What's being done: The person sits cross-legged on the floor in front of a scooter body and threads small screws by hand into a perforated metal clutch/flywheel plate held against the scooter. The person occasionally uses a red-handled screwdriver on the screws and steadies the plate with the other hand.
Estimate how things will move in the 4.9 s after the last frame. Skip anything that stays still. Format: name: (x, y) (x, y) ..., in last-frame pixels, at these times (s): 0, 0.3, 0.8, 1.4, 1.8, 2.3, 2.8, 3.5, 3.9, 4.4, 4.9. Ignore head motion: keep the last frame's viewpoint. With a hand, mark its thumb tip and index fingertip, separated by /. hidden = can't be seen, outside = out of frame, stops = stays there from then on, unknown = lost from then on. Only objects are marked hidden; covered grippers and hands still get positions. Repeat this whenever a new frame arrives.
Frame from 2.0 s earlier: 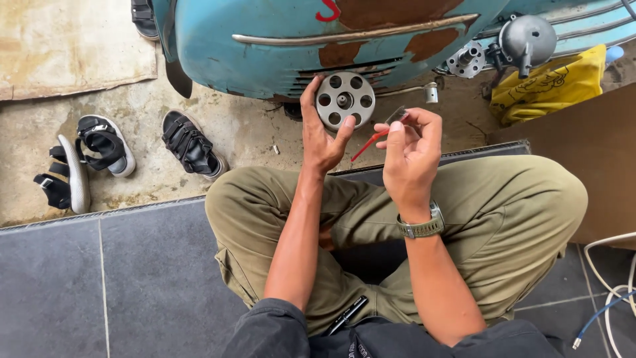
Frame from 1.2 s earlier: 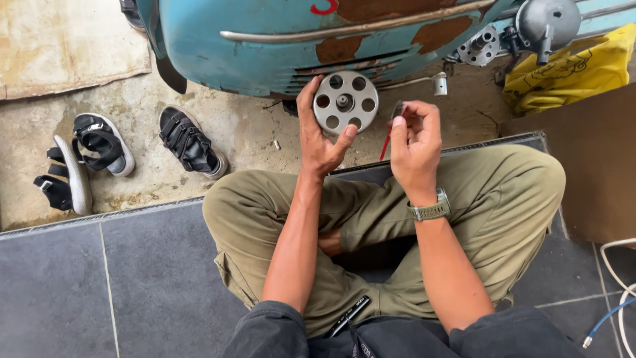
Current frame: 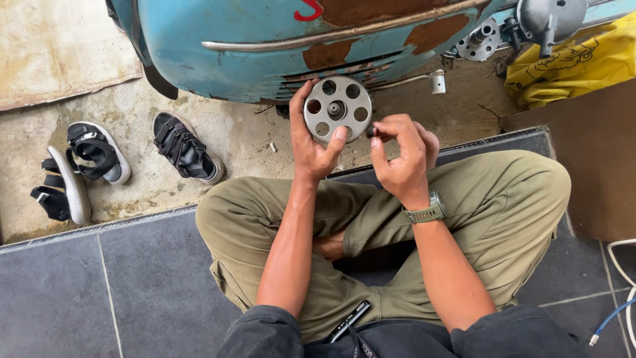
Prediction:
small red-handled tool: (375, 131) (376, 130) (384, 122) (387, 121) (386, 121) (383, 123) stops
left hand: (348, 131)/(311, 84) (349, 131)/(313, 85) (352, 134)/(319, 86) (352, 133)/(318, 87) (351, 133)/(319, 86) (351, 134)/(319, 85) (352, 134)/(318, 85) (364, 139)/(311, 82) (360, 135)/(308, 85) stops
right hand: (373, 133)/(372, 125) (374, 133)/(375, 126) (383, 124)/(382, 116) stops

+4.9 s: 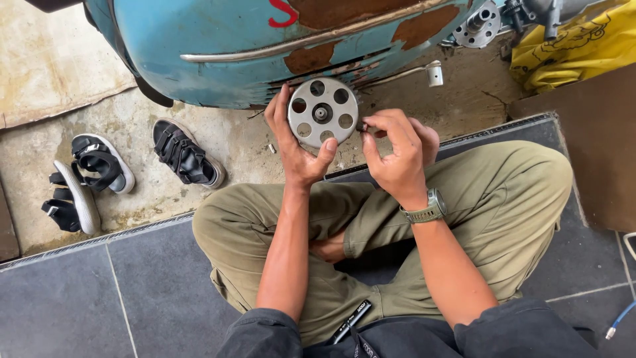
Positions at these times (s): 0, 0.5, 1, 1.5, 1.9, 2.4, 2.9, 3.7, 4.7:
left hand: (341, 142)/(285, 88) (352, 142)/(273, 96) (346, 139)/(276, 97) (343, 139)/(275, 98) (337, 140)/(283, 96) (333, 138)/(293, 95) (328, 138)/(301, 97) (345, 138)/(299, 95) (336, 137)/(298, 95)
right hand: (363, 129)/(362, 121) (357, 134)/(357, 123) (360, 130)/(361, 126) (356, 132)/(356, 125) (356, 131)/(359, 123) (351, 133)/(354, 128) (351, 136)/(355, 130) (357, 129)/(357, 121) (353, 134)/(354, 127)

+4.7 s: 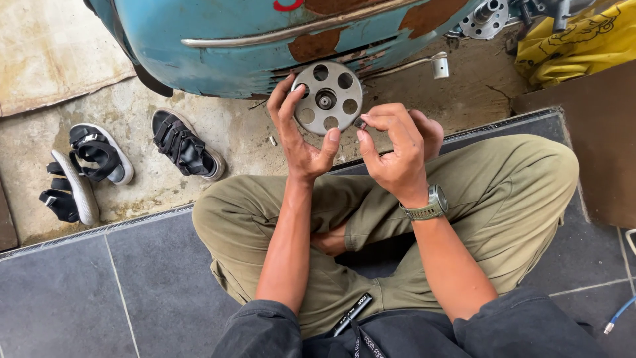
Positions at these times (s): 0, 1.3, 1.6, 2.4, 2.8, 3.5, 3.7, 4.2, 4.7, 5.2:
left hand: (342, 131)/(303, 86) (341, 127)/(302, 86) (340, 127)/(301, 85) (340, 129)/(303, 88) (339, 130)/(304, 88) (331, 130)/(305, 87) (331, 129)/(302, 87) (356, 133)/(302, 87) (349, 131)/(299, 88) (347, 131)/(299, 87)
right hand: (359, 127)/(360, 120) (352, 135)/(356, 128) (354, 132)/(357, 125) (358, 129)/(360, 125) (361, 128)/(362, 123) (364, 134)/(366, 123) (364, 137)/(367, 127) (370, 128)/(371, 112) (370, 129)/(371, 115) (364, 131)/(365, 119)

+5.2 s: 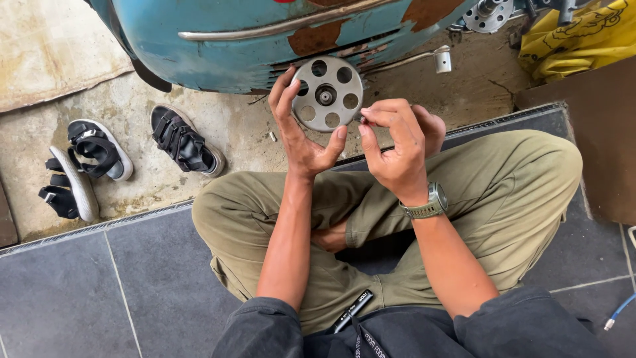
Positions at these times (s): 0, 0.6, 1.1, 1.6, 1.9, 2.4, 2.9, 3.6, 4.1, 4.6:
small red-handled tool: (364, 119) (360, 124) (364, 118) (355, 129) (357, 126) (356, 127) (366, 119) (371, 112) stops
right hand: (363, 127)/(364, 115) (358, 134)/(361, 121) (363, 127)/(367, 118) (355, 139)/(360, 130) (359, 135)/(361, 125) (355, 137)/(360, 126) (366, 127)/(369, 116) (370, 120)/(373, 108) (370, 118)/(371, 102) (368, 119)/(368, 103)

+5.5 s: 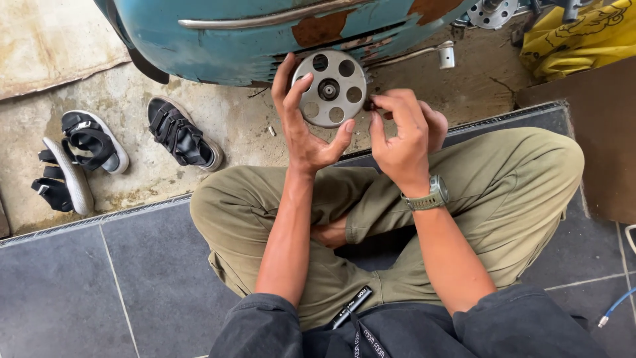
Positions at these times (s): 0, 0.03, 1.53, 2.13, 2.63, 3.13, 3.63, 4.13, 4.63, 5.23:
small red-handled tool: (373, 105) (374, 105) (377, 113) (375, 108) (384, 106) (376, 112) (387, 116) (381, 106) (389, 115) (391, 115)

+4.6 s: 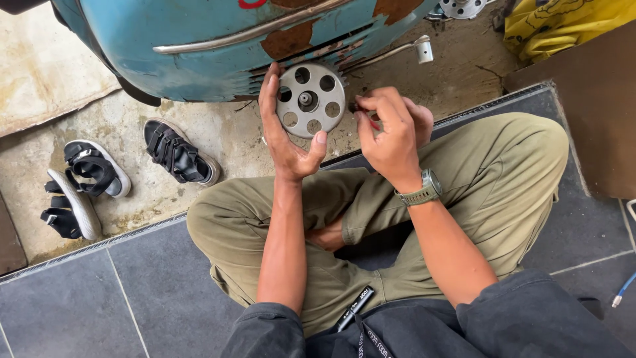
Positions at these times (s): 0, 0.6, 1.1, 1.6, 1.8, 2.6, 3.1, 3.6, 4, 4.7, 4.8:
small red-handled tool: (366, 116) (367, 116) (374, 115) (349, 114) (352, 105) (365, 114) (356, 114) (351, 115) (354, 114) (350, 118) (350, 120)
right hand: (361, 117)/(359, 105) (360, 116)/(354, 101) (365, 108)/(361, 93) (349, 118)/(346, 105) (355, 112)/(352, 99) (360, 117)/(356, 106) (357, 119)/(359, 106) (351, 125)/(354, 114) (353, 124)/(356, 115) (351, 127)/(352, 118) (348, 128)/(352, 119)

